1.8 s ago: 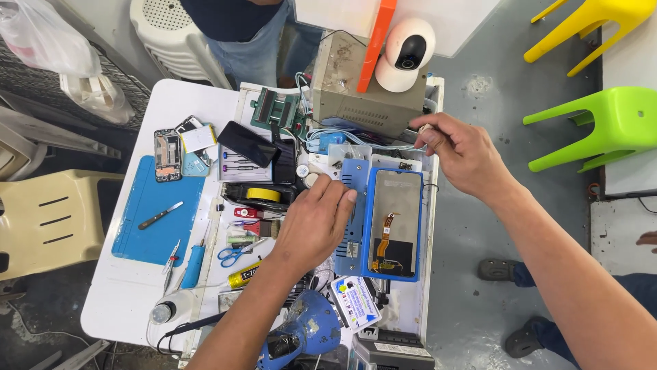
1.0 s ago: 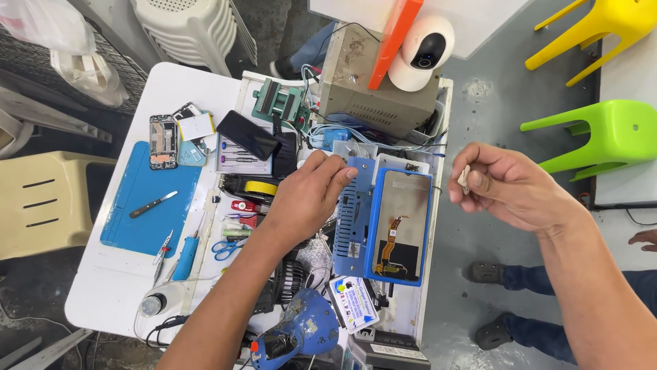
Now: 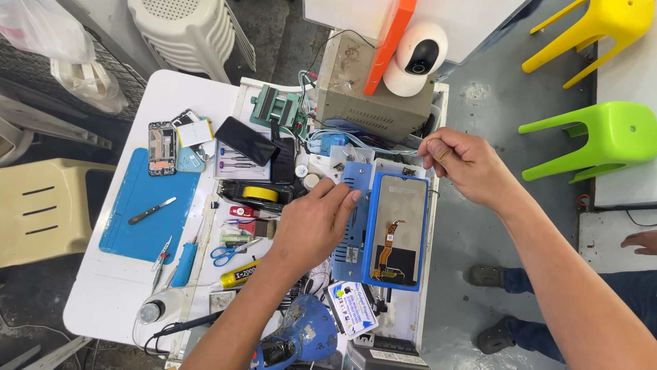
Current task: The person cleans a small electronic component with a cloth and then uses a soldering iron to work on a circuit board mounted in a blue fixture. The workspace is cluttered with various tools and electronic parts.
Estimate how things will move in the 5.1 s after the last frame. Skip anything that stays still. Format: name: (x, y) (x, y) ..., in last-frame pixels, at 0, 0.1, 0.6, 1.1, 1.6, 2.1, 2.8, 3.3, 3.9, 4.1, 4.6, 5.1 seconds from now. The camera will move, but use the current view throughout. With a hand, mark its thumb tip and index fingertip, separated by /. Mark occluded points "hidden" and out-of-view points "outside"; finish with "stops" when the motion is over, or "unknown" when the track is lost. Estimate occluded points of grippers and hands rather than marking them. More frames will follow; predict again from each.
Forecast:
left hand: (358, 193)/(351, 206) (357, 193)/(351, 206) (357, 192)/(351, 204) (356, 194)/(352, 206) (358, 196)/(351, 210) (366, 202)/(360, 218) (361, 210)/(355, 223) (357, 220)/(351, 231) (362, 218)/(356, 229) (363, 215)/(357, 227) (366, 207)/(359, 217) (369, 199)/(362, 205)
right hand: (433, 140)/(419, 155) (430, 139)/(418, 155) (432, 139)/(420, 156) (429, 139)/(419, 155) (429, 140)/(418, 156) (433, 143)/(424, 160) (435, 157)/(425, 173) (428, 162)/(418, 176) (435, 164)/(427, 180) (436, 164)/(428, 181) (449, 170)/(440, 190) (456, 178)/(445, 197)

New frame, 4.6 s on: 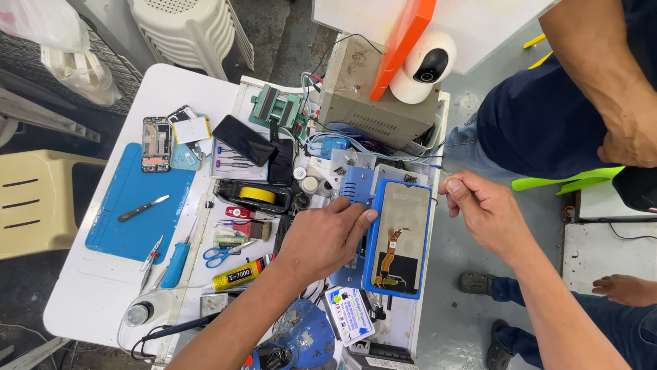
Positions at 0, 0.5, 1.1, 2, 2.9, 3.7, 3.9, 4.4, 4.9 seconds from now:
small blue-labelled wire spool: hidden hidden hidden hidden hidden (338, 207) (337, 199) (350, 185) (353, 183)
left hand: (372, 212)/(363, 222) (376, 203)/(367, 209) (378, 217)/(367, 221) (372, 231)/(361, 240) (373, 199)/(357, 221) (359, 207)/(364, 211) (358, 202)/(358, 195) (357, 193)/(364, 166) (368, 184)/(364, 182)
right hand: (454, 177)/(444, 197) (461, 185)/(449, 204) (452, 181)/(441, 200) (437, 179)/(431, 200) (458, 194)/(445, 211) (471, 184)/(459, 201) (476, 168)/(468, 192) (478, 166)/(471, 193) (481, 148)/(476, 172)

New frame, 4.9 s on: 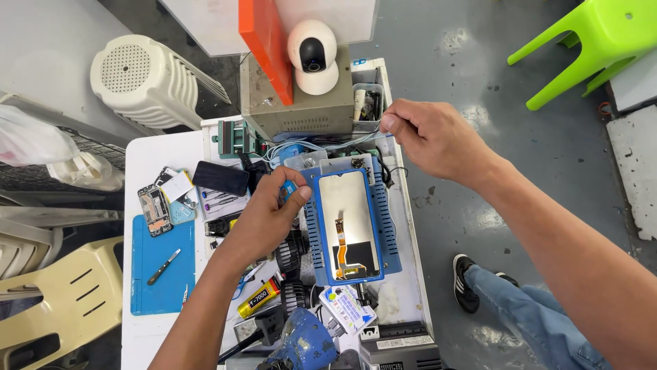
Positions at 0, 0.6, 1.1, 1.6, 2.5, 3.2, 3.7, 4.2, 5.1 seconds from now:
small blue-labelled wire spool: (289, 190) (304, 164) (316, 143) (318, 144) (327, 151) (311, 150) (310, 149) (310, 156) (297, 165)
left hand: (301, 186)/(304, 184) (307, 173)/(314, 148) (319, 155)/(327, 127) (321, 156)/(328, 128) (318, 158)/(336, 134) (307, 166)/(330, 161) (307, 164)/(330, 158) (305, 170)/(329, 165) (289, 179)/(317, 172)
right hand: (389, 112)/(399, 136) (414, 149)/(417, 174) (423, 186)/(412, 206) (421, 193)/(410, 210) (391, 235)/(389, 250) (390, 232)/(387, 246) (392, 231)/(388, 245) (396, 229)/(392, 243) (392, 219)/(389, 232)

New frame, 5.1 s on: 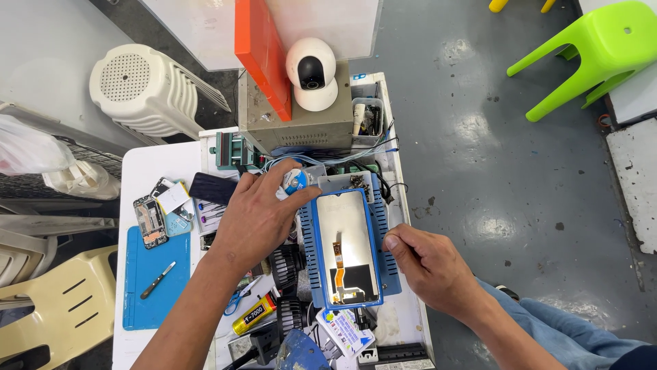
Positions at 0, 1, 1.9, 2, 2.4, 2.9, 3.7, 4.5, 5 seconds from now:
small blue-labelled wire spool: (295, 183) (285, 186) (319, 170) (298, 164) (274, 190) (305, 339) outside outside outside
small beige wad of cloth or tape: hidden hidden hidden hidden hidden (389, 353) outside outside outside
left hand: (286, 197)/(315, 190) (281, 203)/(309, 192) (303, 189)/(338, 182) (279, 186)/(314, 175) (275, 213)/(303, 197) (320, 365)/(322, 319) outside outside outside
right hand: (391, 240)/(388, 253) (380, 240)/(387, 256) (382, 283)/(384, 292) (388, 296)/(387, 307) (430, 269)/(415, 257) (392, 351)/(373, 337) outside outside outside

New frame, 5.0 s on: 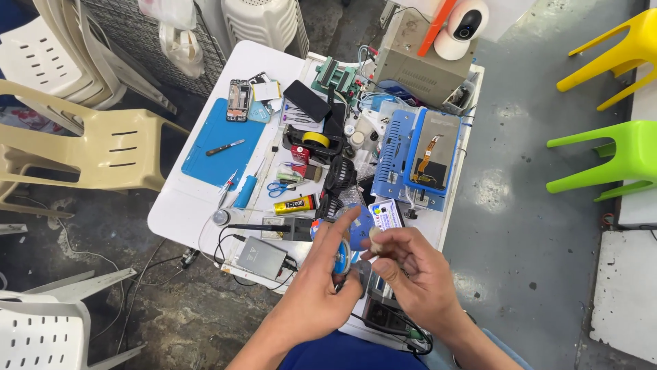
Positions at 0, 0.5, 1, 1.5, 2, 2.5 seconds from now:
small blue-labelled wire spool: (342, 258) (348, 256) (354, 253) (364, 256) (372, 272) (377, 272)
small beige wad of cloth or tape: (375, 245) (366, 253) (407, 261) (444, 276) (473, 276) (470, 255)
left hand: (355, 271)/(362, 205) (360, 273)/(357, 204) (353, 247)/(343, 240) (360, 252)/(360, 211) (367, 262)/(379, 252) (373, 263)/(385, 253)
right hand: (376, 264)/(374, 242) (369, 267)/(371, 261) (412, 258)/(399, 250) (451, 272)/(429, 276) (481, 274)/(471, 268) (475, 254)/(473, 251)

